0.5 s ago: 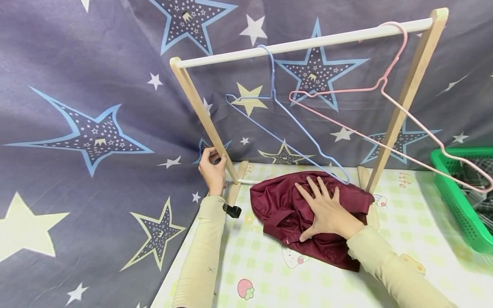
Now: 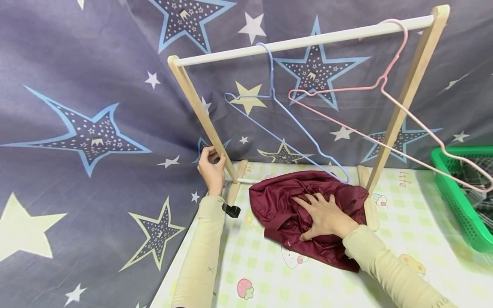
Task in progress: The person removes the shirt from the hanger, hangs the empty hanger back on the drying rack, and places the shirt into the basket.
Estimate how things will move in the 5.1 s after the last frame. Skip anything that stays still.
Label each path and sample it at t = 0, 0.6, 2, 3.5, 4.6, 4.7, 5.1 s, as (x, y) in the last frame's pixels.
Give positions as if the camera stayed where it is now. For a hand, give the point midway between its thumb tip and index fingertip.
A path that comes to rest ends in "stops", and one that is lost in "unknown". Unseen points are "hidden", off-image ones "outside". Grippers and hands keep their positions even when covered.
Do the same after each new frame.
maroon shirt: (309, 217) (309, 222) (309, 219) (312, 227) (325, 224) (328, 222) (343, 215)
right hand: (290, 216) (291, 222) (293, 214) (289, 220) (303, 216) (306, 215) (315, 209)

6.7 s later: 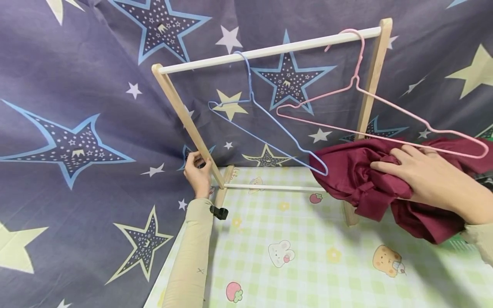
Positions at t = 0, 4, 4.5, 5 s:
maroon shirt: (394, 183) hidden (462, 182) hidden

